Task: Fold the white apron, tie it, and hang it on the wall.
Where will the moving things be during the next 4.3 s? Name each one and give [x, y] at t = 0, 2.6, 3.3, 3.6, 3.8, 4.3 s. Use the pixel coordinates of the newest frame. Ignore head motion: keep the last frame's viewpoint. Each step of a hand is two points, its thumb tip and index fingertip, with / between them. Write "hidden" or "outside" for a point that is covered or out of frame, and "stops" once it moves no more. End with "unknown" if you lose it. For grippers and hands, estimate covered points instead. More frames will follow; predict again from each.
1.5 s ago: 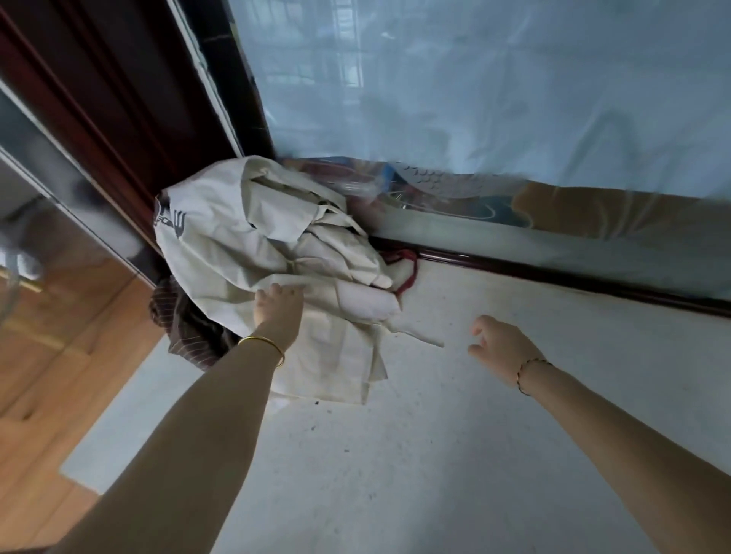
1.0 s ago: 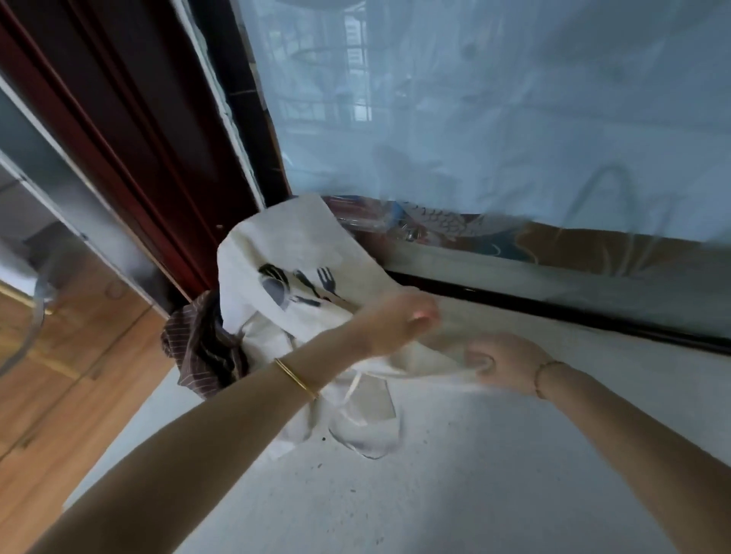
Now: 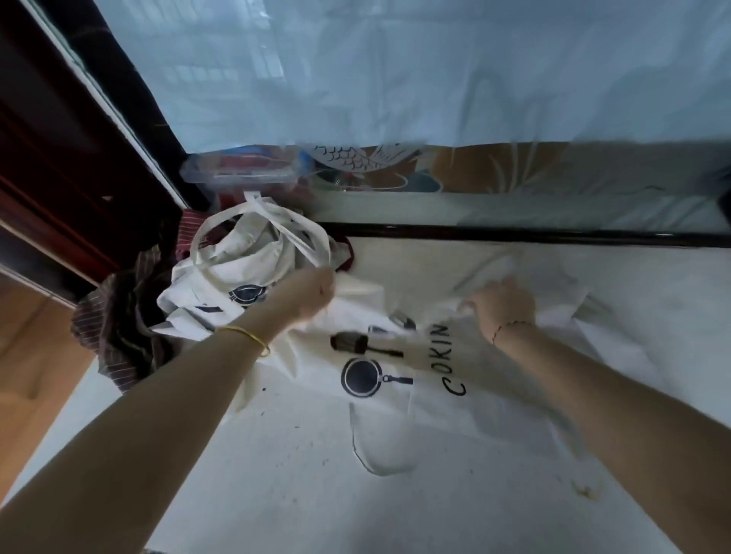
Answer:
white apron with cooking print: [440, 354] [573, 376] [608, 409] [611, 407] [601, 404] [577, 400]
left hand: [326, 284]/[323, 292] [408, 338]/[413, 336] [349, 347]/[339, 316] [341, 337]/[324, 310] [333, 322]/[340, 309] [253, 300]/[224, 274]
right hand: [478, 300]/[479, 306] [548, 384]/[549, 363] [635, 407]/[638, 400] [552, 378]/[549, 362] [520, 403]/[515, 374] [475, 422]/[476, 379]

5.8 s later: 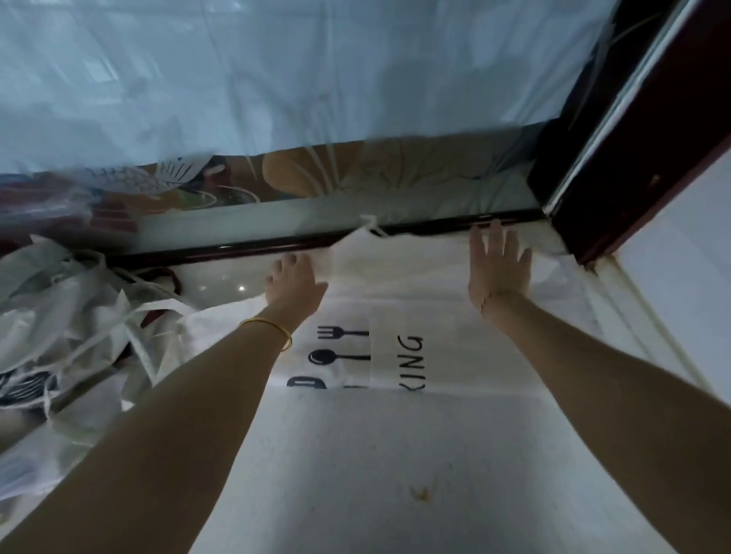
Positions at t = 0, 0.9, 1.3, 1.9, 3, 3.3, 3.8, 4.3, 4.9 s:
white apron with cooking print: [394, 326] [433, 368] [441, 387] [425, 397] [418, 406] [417, 408] [420, 406] [416, 402] [421, 381]
left hand: [323, 281]/[305, 259] [366, 312]/[358, 305] [384, 323]/[362, 331] [394, 289]/[378, 267] [343, 218]/[329, 205] [342, 281]/[318, 265] [365, 312]/[358, 312] [366, 324]/[343, 313] [343, 308]/[332, 299]
right hand: [480, 272]/[478, 226] [449, 304]/[439, 270] [469, 313]/[484, 305] [456, 326]/[469, 318] [472, 352]/[480, 342] [476, 334]/[489, 319] [489, 320]/[494, 323] [489, 320]/[496, 318] [533, 322]/[553, 305]

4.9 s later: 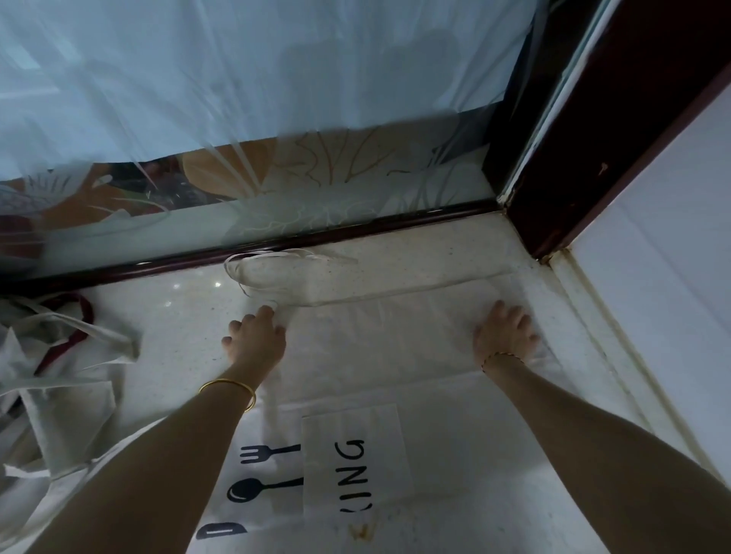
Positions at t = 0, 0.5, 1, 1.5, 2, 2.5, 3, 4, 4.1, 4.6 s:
white apron with cooking print: [365, 400] [371, 392] [367, 390] [368, 383] [367, 394] [359, 394] [317, 422] [322, 422] [322, 419] [326, 414]
left hand: [277, 325]/[267, 315] [277, 324]/[268, 320] [270, 322]/[263, 320] [273, 315]/[261, 317] [243, 356]/[226, 362] [109, 494]/[113, 462] outside [167, 447]/[190, 397] [140, 444]/[160, 398] [88, 489]/[118, 459]
right hand: [484, 326]/[505, 305] [508, 312]/[510, 295] [522, 309]/[540, 306] [527, 308]/[543, 302] [369, 362]/[358, 338] [253, 458]/[267, 386] [261, 439]/[267, 393] [223, 442]/[228, 432] [233, 445]/[232, 439] [280, 434]/[285, 430]

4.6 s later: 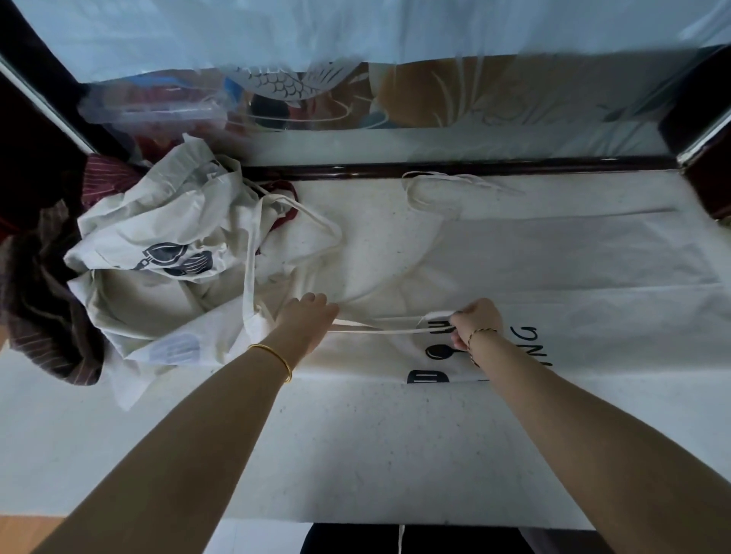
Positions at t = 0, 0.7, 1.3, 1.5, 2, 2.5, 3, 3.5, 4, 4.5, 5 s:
white apron with cooking print: [514, 303] [536, 304] [558, 291] [557, 315] [537, 277] [529, 276] [528, 273] [517, 268] [517, 266] [522, 267] [513, 270]
left hand: [314, 320]/[329, 307] [442, 377]/[464, 309] [449, 322]/[461, 319] [445, 308]/[445, 322] [428, 245]/[434, 246] [439, 240]/[433, 230] [342, 254]/[308, 273] [327, 251]/[319, 256] [327, 240]/[312, 235] [392, 270]/[395, 245] [324, 260]/[299, 262]
right hand: [457, 318]/[461, 317] [612, 388]/[581, 336] [642, 356]/[609, 335] [633, 334]/[627, 339] [599, 245]/[607, 253] [591, 245]/[596, 231] [453, 292]/[453, 263] [440, 306]/[451, 263] [449, 279]/[467, 250] [465, 279]/[476, 247] [381, 284]/[374, 249]

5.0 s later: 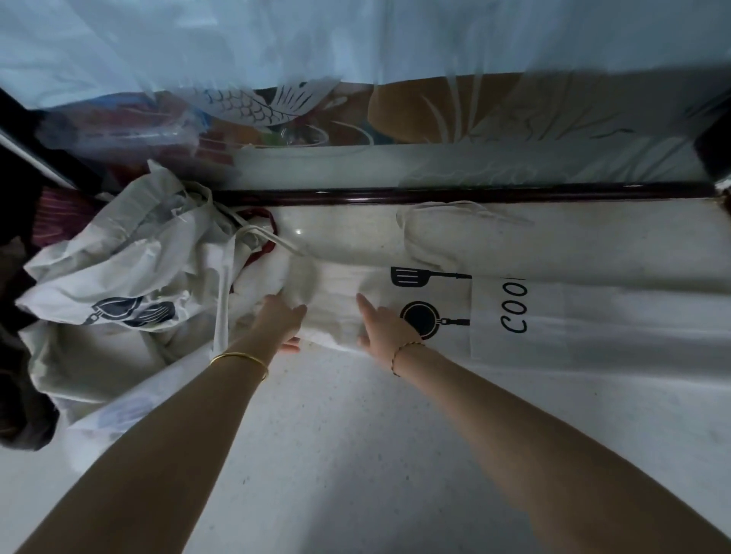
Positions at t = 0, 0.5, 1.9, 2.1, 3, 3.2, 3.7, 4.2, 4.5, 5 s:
white apron with cooking print: [514, 322] [503, 319] [527, 325] [526, 323] [532, 334] [540, 332] [533, 336] [522, 343] [512, 342] [510, 342]
left hand: [302, 303]/[276, 302] [324, 296]/[324, 289] [619, 341]/[629, 309] [654, 336]/[660, 300] [619, 309]/[619, 302] [645, 335]/[663, 327] [716, 395]/[729, 343] [693, 354]/[699, 354] [688, 351]/[692, 328] [663, 356]/[671, 326]
right hand: [363, 333]/[357, 291] [346, 339]/[357, 275] outside outside outside outside [724, 407]/outside [706, 409]/[703, 371] [666, 432]/[675, 394] [673, 416]/[662, 392]

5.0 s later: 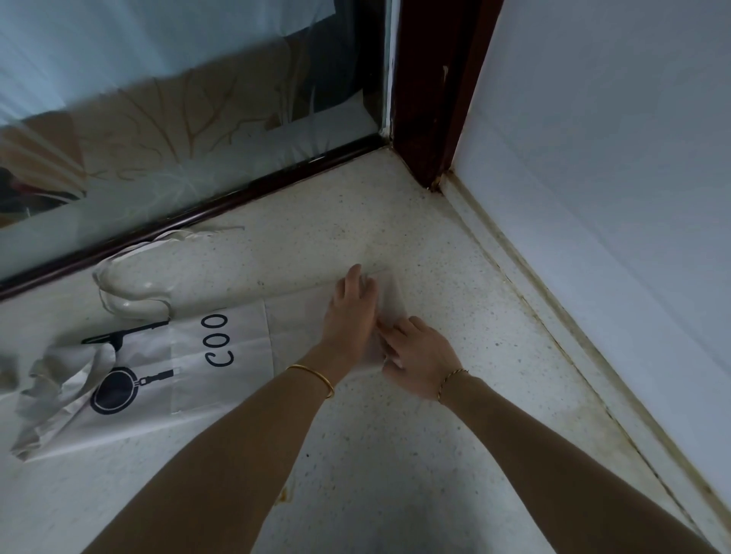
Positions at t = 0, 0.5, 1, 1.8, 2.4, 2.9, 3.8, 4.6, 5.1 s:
white apron with cooking print: [223, 363] [218, 357] [204, 364] [199, 365] [195, 376] [194, 378] [176, 377] [192, 393] [191, 390]
left hand: [371, 304]/[370, 275] [376, 331]/[371, 275] [369, 294]/[371, 299] [339, 351]/[333, 305] [310, 306]/[316, 318] [292, 322]/[291, 309] [269, 342]/[257, 330] [250, 343]/[245, 346] [242, 352]/[247, 358]
right hand: [383, 355]/[379, 335] [370, 342]/[402, 345] [379, 341]/[379, 337] [351, 353]/[377, 343] [343, 390]/[339, 376] [327, 370]/[349, 350] [281, 378]/[303, 353] [258, 415]/[267, 400] [272, 380]/[295, 362]

